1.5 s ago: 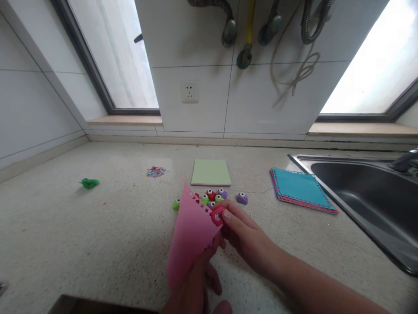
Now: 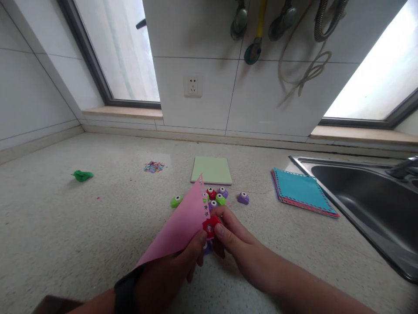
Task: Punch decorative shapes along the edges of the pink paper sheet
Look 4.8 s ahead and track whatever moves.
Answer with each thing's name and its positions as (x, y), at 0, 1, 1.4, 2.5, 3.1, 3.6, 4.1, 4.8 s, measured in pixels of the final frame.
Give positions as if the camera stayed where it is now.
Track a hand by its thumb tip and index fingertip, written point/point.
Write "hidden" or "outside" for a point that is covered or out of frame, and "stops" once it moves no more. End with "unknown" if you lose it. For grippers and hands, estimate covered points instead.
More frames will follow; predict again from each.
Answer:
pink paper sheet: (183, 227) (183, 229) (184, 230) (183, 230) (183, 232) (198, 226) (209, 205) (230, 170)
red craft punch: (212, 227) (215, 237) (215, 236) (228, 221) (230, 229) (231, 236) stops
left hand: (205, 229)/(197, 263) (210, 242)/(198, 270) (213, 245)/(197, 273) (205, 240)/(196, 274) (207, 242)/(201, 264) (214, 278)/(218, 265) (196, 220)/(192, 225) (189, 211)/(184, 210)
right hand: (215, 224)/(209, 232) (214, 220)/(209, 236) (214, 219)/(212, 236) (223, 205)/(224, 222) (218, 223)/(232, 228) (236, 212)/(230, 208) (242, 194)/(236, 192) (259, 192)/(260, 191)

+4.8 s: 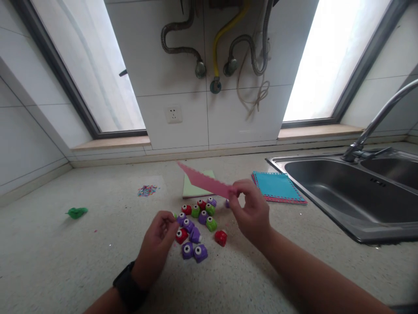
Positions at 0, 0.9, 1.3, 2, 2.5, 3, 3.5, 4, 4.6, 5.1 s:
pink paper sheet: (206, 181) (183, 210) (186, 203) (177, 206) (173, 210) (159, 204) (162, 207) (162, 205) (163, 206) (165, 203)
green craft punch: (211, 223) (211, 223) (211, 223) (211, 223) (211, 223) (211, 223) (207, 205) (202, 210) (201, 218) (200, 222)
left hand: (180, 222)/(177, 223) (174, 216)/(177, 209) (167, 213)/(177, 205) (183, 225)/(177, 253) (185, 225)/(182, 250) (174, 216)/(177, 241) (177, 218)/(176, 243) (180, 222)/(174, 243) (180, 224)/(174, 241) (182, 226)/(177, 239)
right hand: (230, 195)/(229, 193) (205, 207)/(209, 212) (207, 201)/(210, 203) (199, 206)/(200, 207) (195, 212)/(196, 213) (210, 211)/(220, 213) (208, 207)/(209, 202) (202, 214)/(203, 206) (199, 222)/(198, 217) (197, 223)/(197, 225)

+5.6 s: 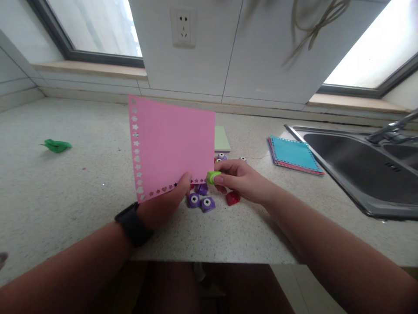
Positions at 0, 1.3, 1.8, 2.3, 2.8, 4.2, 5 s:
pink paper sheet: (173, 146) (174, 145) (175, 147) (176, 149) (177, 151) (199, 170) (207, 145)
green craft punch: (213, 178) (212, 180) (214, 182) (217, 175) (226, 166) hidden (230, 181)
left hand: (194, 179)/(183, 190) (193, 182)/(190, 185) unknown
right hand: (212, 179)/(211, 182) (210, 182)/(213, 185) (208, 182)/(216, 184) (216, 174)/(217, 178) (224, 167)/(225, 170) (232, 159)/(235, 174) (235, 148)/(238, 164)

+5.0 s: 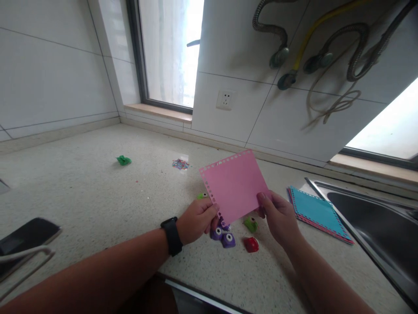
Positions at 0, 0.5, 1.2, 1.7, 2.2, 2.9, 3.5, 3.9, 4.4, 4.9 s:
pink paper sheet: (235, 187) (220, 170) (208, 165) (207, 165) (201, 163) (203, 163) (212, 168) (215, 170) (216, 169) (220, 173)
purple craft punch: hidden (220, 211) (220, 211) (220, 211) (220, 211) (220, 211) (227, 205) (245, 194) (243, 197) (240, 203)
left hand: (219, 205)/(216, 223) (213, 193)/(212, 211) (208, 187)/(207, 203) (207, 187)/(207, 203) (204, 185)/(203, 197) (206, 185)/(203, 197) (214, 191)/(212, 207) (219, 196)/(217, 210) (218, 196)/(217, 212) (220, 201)/(216, 218)
right hand: (258, 195)/(260, 209) (272, 187)/(268, 186) (236, 208)/(236, 201) (246, 202)/(242, 194) (228, 230)/(223, 211) (224, 220)/(219, 207) (229, 207)/(230, 205) (248, 196)/(249, 192) (243, 200)/(239, 191) (240, 200)/(236, 204)

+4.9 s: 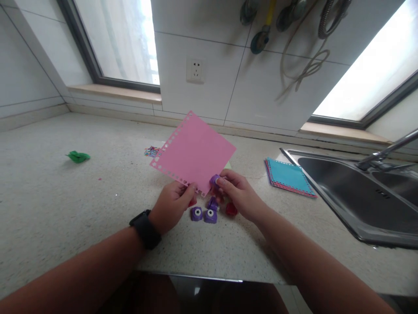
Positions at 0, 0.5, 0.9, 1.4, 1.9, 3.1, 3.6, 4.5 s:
pink paper sheet: (194, 154) (196, 153) (196, 152) (195, 152) (195, 148) (193, 151) (191, 155) (188, 169)
purple craft punch: (216, 181) (210, 188) (208, 189) (207, 189) (206, 190) (205, 190) (207, 190) (220, 185)
right hand: (216, 179)/(213, 183) (209, 185)/(211, 195) (206, 188)/(208, 194) (206, 186)/(208, 195) (205, 186)/(209, 196) (205, 186)/(206, 194) (206, 186)/(207, 195) (220, 179)/(219, 190)

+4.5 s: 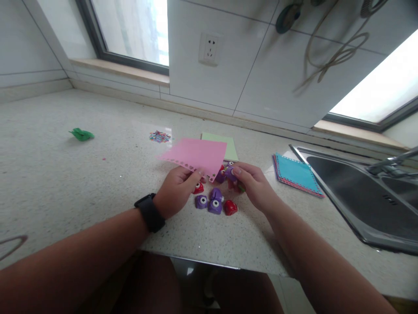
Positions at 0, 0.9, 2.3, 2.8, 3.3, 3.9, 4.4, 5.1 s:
pink paper sheet: (197, 155) (203, 162) (201, 147) (190, 142) (191, 145) (192, 150) stops
purple craft punch: (231, 174) (221, 176) (227, 187) stops
purple craft punch: hidden (232, 166) (232, 166) (232, 166) (234, 166) (251, 143) (245, 152) (242, 155)
left hand: (204, 170)/(200, 186) (202, 173)/(199, 186) (206, 173)/(193, 189) (200, 163)/(195, 185) (201, 168)/(197, 187) (203, 169)/(197, 190) (202, 171)/(194, 193) (203, 172)/(193, 192)
right hand: (230, 169)/(227, 181) (224, 183)/(228, 186) (244, 160)/(237, 160) (242, 161)/(239, 159) (232, 167)/(232, 166) (258, 142)/(258, 141) (238, 161)/(240, 151) (236, 164)/(238, 155)

